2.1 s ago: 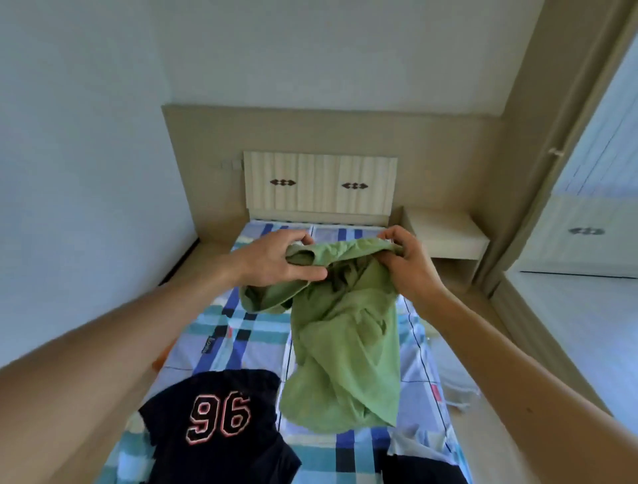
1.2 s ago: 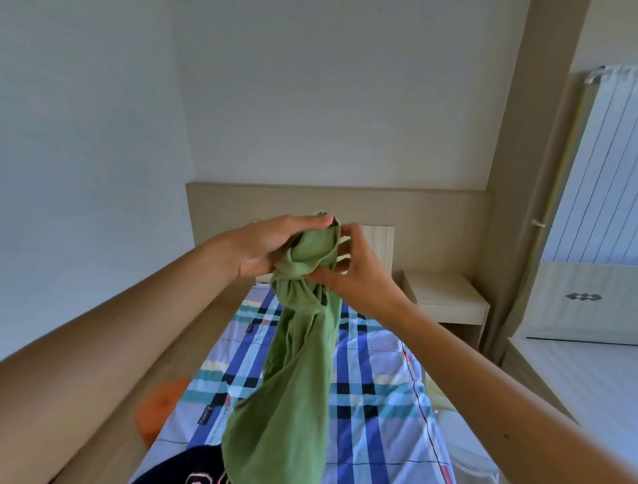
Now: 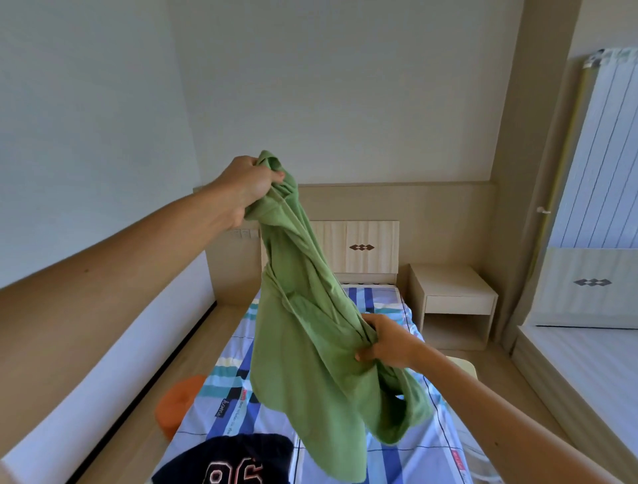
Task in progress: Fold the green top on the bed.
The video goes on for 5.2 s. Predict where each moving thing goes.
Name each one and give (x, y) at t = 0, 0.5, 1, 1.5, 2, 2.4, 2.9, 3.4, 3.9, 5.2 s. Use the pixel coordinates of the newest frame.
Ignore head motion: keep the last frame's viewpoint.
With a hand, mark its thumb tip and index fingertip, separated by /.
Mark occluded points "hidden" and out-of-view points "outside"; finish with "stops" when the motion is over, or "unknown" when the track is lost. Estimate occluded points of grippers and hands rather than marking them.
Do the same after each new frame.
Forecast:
green top: (314, 334) (299, 317) (316, 339) (346, 364) (319, 362) (333, 376) (326, 371) (313, 314) (307, 351) outside
left hand: (284, 173)/(278, 172) (226, 185)/(218, 185) (215, 236)/(222, 226) (241, 273)/(219, 279) (270, 225)/(251, 253) (251, 253)/(253, 258) (250, 237)/(245, 252) (321, 240)/(324, 224) (301, 264)/(308, 259) outside
right hand: (357, 361)/(347, 336) (392, 315)/(405, 312) (433, 230)/(423, 234) (413, 206)/(403, 204) (406, 249)/(403, 258) (412, 274)/(390, 259) (377, 251)/(377, 260) (315, 220)/(303, 220) (324, 278)/(322, 269) outside

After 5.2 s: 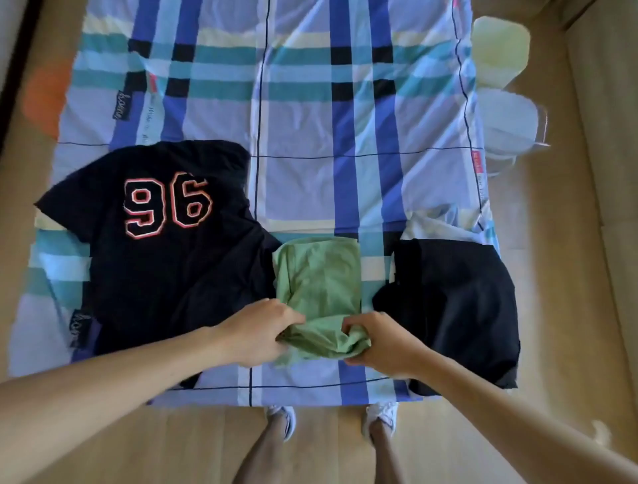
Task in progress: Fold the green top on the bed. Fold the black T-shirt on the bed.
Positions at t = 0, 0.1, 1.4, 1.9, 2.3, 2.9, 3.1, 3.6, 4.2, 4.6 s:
green top: (319, 294) (321, 292) (462, 236) (448, 284) stops
black printed T-shirt: (159, 234) (159, 234) (159, 234) (159, 234) (159, 234) (159, 234) (159, 234) (198, 246) (182, 238) (237, 267)
left hand: (282, 343)/(288, 344) (292, 307)/(297, 308) (457, 254)/(447, 235) (469, 323)/(473, 268) (455, 342)/(469, 284) (270, 244)/(258, 207) (225, 268)/(194, 231) (189, 273)/(180, 271) (182, 235)/(176, 212) (204, 286)/(214, 280)
right hand: (349, 362)/(351, 349) (346, 317)/(347, 298) (494, 263)/(505, 227) (484, 337)/(522, 292) (465, 336)/(479, 289) (336, 282)/(341, 240) (287, 280)/(291, 241) (233, 257)/(260, 238) (156, 304)/(151, 299) (221, 225)/(209, 240)

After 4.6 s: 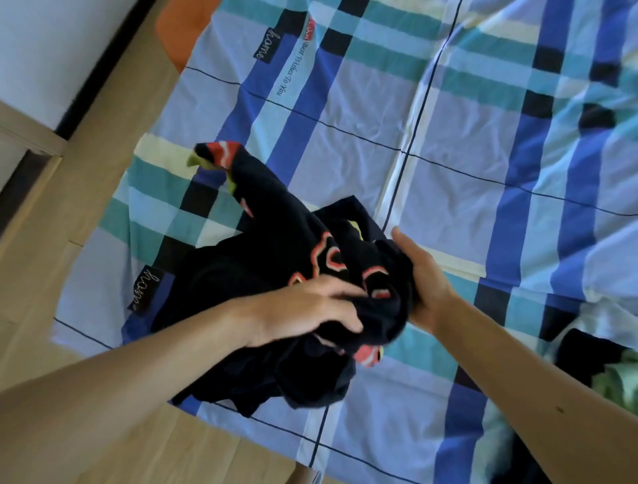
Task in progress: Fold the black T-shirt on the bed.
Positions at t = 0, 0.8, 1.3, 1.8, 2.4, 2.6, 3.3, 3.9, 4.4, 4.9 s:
black printed T-shirt: (319, 269) (405, 153) hidden hidden hidden hidden hidden hidden (478, 161) (417, 237)

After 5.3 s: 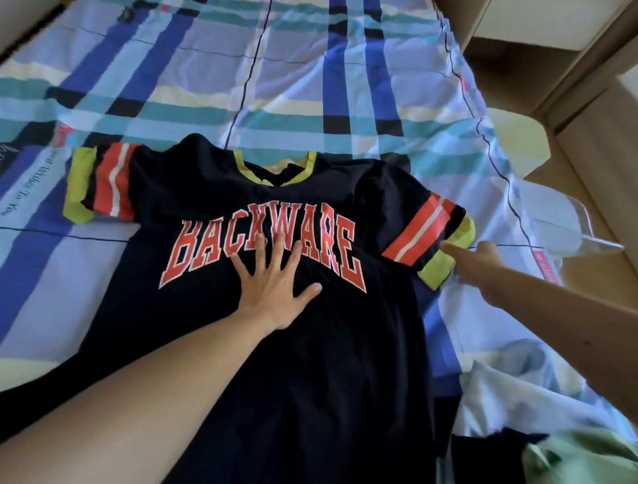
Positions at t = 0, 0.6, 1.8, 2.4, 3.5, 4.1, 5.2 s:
black printed T-shirt: (294, 319) (269, 289) (241, 258) (261, 277) (272, 264) (271, 257) (252, 315)
left hand: (319, 281)/(296, 237) (319, 281)/(294, 242) (319, 290)/(294, 246) (120, 178)/(88, 171) (235, 156)/(230, 149) (236, 162)/(215, 144) (187, 120)/(181, 120)
right hand: (439, 241)/(466, 248) (379, 147)/(386, 122) (308, 197)/(316, 177) (314, 241)/(325, 212) (315, 240)/(325, 212) (324, 183)/(343, 148) (379, 164)/(384, 157)

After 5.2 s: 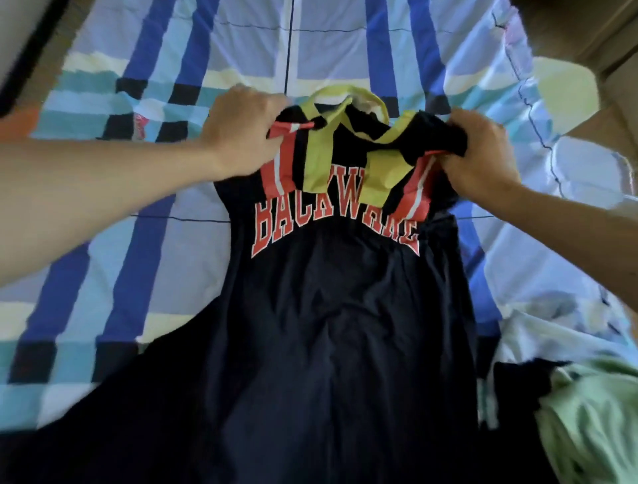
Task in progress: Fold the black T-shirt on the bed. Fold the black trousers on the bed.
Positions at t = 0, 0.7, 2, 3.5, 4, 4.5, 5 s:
black printed T-shirt: (344, 279) (339, 370) (301, 372) outside (574, 453) stops
left hand: (286, 127)/(282, 127) outside outside outside outside outside outside/(127, 457)
right hand: (446, 153)/(449, 146) outside (342, 266)/(343, 256) outside outside (613, 457)/(607, 384) (275, 454)/(273, 382)

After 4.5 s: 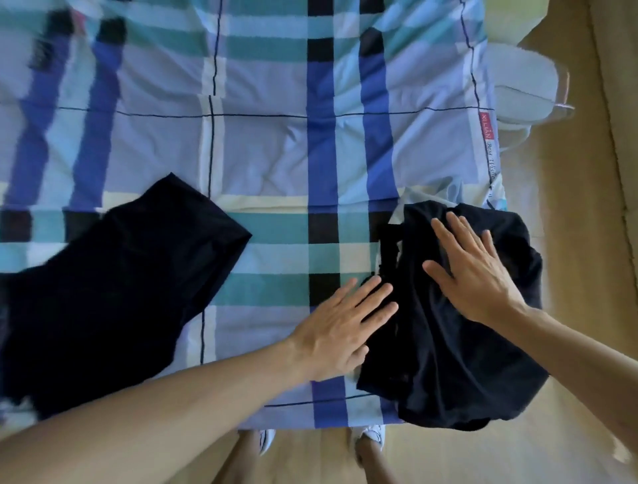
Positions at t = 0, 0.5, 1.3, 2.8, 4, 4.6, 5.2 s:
black trousers: (120, 294) (120, 294) (105, 309) hidden hidden hidden hidden
left hand: (362, 344)/(389, 299) (113, 353)/(95, 285) (106, 285)/(115, 268) unknown
right hand: (427, 260)/(439, 218) (198, 273)/(197, 228) (204, 251)/(164, 255) unknown

